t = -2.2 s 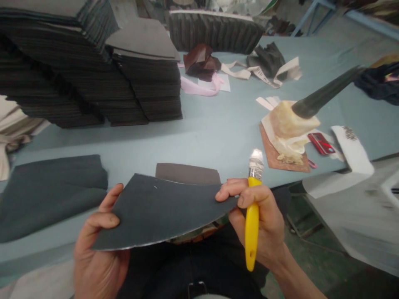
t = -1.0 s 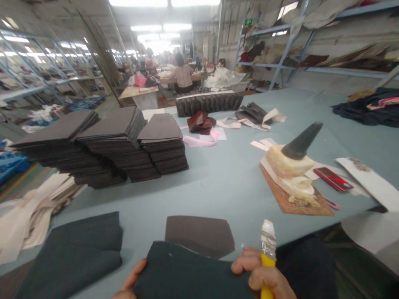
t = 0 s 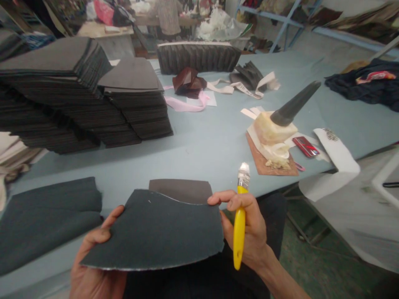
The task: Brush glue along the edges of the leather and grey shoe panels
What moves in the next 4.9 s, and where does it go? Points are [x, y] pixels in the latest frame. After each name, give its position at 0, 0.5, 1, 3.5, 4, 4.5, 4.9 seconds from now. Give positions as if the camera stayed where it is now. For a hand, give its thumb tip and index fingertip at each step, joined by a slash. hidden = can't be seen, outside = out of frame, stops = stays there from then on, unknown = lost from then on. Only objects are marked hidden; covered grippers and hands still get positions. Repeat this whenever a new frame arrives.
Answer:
yellow-handled glue brush: [240, 216] [241, 209] [240, 215] [239, 208] [230, 208] [225, 213] [217, 221]
red-brown leather panel with dark backing: [156, 233] [203, 186] [205, 188] [158, 224] [158, 224] [155, 221] [150, 218]
grey shoe panel: hidden [162, 209] [164, 223] hidden hidden hidden hidden
left hand: [115, 226]/[106, 239] [136, 228]/[131, 228] [139, 232]/[133, 229] [108, 231]/[114, 216] [166, 262]/[153, 243] [152, 236]/[149, 222] [147, 224]/[140, 209]
right hand: [217, 210]/[229, 212] [216, 202]/[227, 202] [211, 208]/[225, 206] [214, 209]/[226, 207] [206, 210]/[217, 209] [202, 214]/[214, 214] [190, 219]/[206, 214]

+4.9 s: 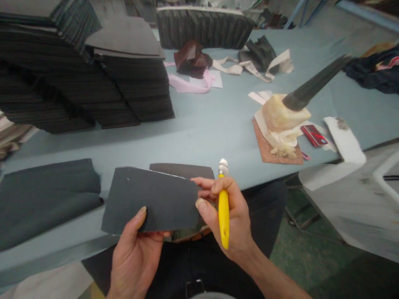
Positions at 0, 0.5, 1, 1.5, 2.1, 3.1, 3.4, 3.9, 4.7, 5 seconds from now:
yellow-handled glue brush: [223, 204] [223, 209] [223, 214] [216, 212] [211, 205] [210, 199] [209, 200] [187, 236] [182, 234] [179, 223]
red-brown leather panel with dark backing: [152, 200] [146, 200] [150, 200] [147, 199] [153, 197] [166, 195] [162, 194] [127, 188] [134, 261] [123, 226]
grey shoe panel: hidden hidden hidden hidden [191, 200] hidden hidden [147, 211] [142, 217] [145, 199]
left hand: [149, 206]/[140, 192] [143, 206]/[136, 191] [144, 205]/[140, 186] [149, 205]/[143, 187] [154, 206]/[152, 191] [163, 197]/[171, 199] [167, 245]/[158, 250] [147, 247]/[143, 236] [130, 247]/[131, 244] [122, 228]/[124, 222]
right hand: [194, 202]/[212, 198] [192, 206]/[209, 201] [191, 208]/[207, 205] [184, 213]/[202, 205] [181, 209]/[201, 198] [189, 204]/[203, 194] [190, 202]/[199, 196] [151, 251]/[158, 266] [150, 246]/[157, 250] [151, 224]/[159, 221]

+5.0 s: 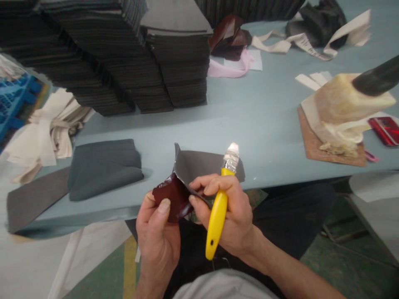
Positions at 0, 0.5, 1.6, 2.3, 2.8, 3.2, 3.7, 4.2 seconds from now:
yellow-handled glue brush: [221, 201] [222, 193] [249, 183] [254, 180] [261, 180] [254, 187] [253, 186] [256, 189]
red-brown leather panel with dark backing: [171, 194] [174, 187] [199, 170] [203, 173] [181, 171] [198, 171] [194, 172] [193, 173]
left hand: [171, 196]/[168, 192] [171, 189]/[169, 181] [219, 192]/[210, 175] [194, 191]/[206, 197] [187, 175]/[185, 171] [201, 176]/[200, 175] [196, 176]/[195, 175] [195, 179]/[193, 176]
right hand: [192, 198]/[204, 196] [196, 189]/[207, 185] [226, 178]/[239, 176] [232, 179]/[245, 173] [240, 173]/[247, 173] [227, 176]/[242, 178] [231, 176]/[242, 178] [235, 178]/[244, 180]

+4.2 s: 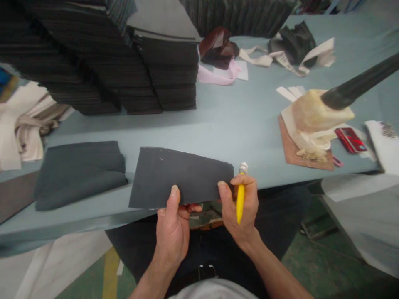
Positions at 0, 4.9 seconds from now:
yellow-handled glue brush: [241, 194] [289, 168]
red-brown leather panel with dark backing: [180, 178] [264, 167]
right hand: [221, 183]/[230, 185] [275, 160]/[282, 166]

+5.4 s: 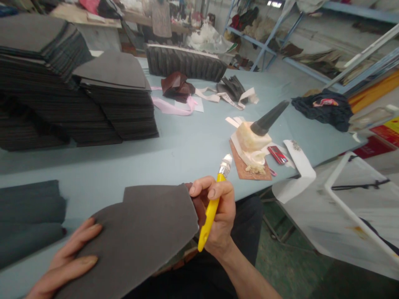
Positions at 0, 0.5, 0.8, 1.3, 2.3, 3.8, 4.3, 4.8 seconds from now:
yellow-handled glue brush: [214, 203] [212, 204] [212, 203] [212, 220] [226, 248] [174, 255] [130, 267] [155, 246]
red-brown leather panel with dark backing: [198, 205] [194, 208] [171, 219] [141, 250] [153, 260] [121, 223] [103, 227] [63, 233]
grey shoe panel: [137, 241] [129, 246] [125, 242] hidden hidden [155, 209] [120, 214] [112, 229]
right hand: [189, 207]/[210, 200] [188, 207]/[207, 204] [186, 200]/[203, 202] [184, 215]/[202, 211] [203, 242]/[217, 241] [131, 270]/[145, 253] outside/[76, 283] [112, 258]/[121, 258]

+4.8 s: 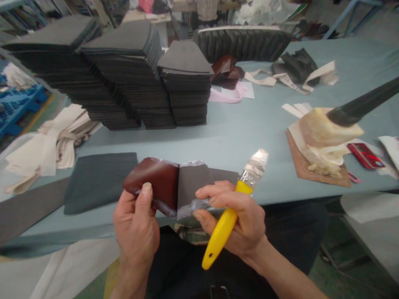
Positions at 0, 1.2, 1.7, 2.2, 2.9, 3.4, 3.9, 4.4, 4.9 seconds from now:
yellow-handled glue brush: [233, 209] [252, 194] [251, 185] [243, 184] [243, 186] [256, 193] [272, 201] [277, 199] [277, 182]
red-brown leather panel with dark backing: [154, 184] [154, 175] [157, 180] [159, 189] [149, 190] [142, 197] [145, 202] [148, 195] [146, 176]
grey shoe panel: [195, 188] [206, 184] [208, 181] [207, 188] [206, 189] [210, 190] [219, 193] [223, 193] [222, 177]
left hand: [147, 180]/[147, 175] [147, 168]/[144, 165] [152, 175]/[149, 172] [153, 185]/[152, 181] [134, 187]/[131, 184] [118, 196]/[117, 182] [115, 199]/[119, 183] [119, 194]/[124, 185] [119, 176]/[118, 175]
right hand: [195, 209]/[208, 210] [228, 190]/[237, 189] [226, 184]/[238, 182] [225, 180]/[235, 180] [227, 183]/[235, 182] [237, 186]/[248, 188] [245, 190]/[261, 195] [251, 189]/[266, 193] [255, 175]/[267, 177]

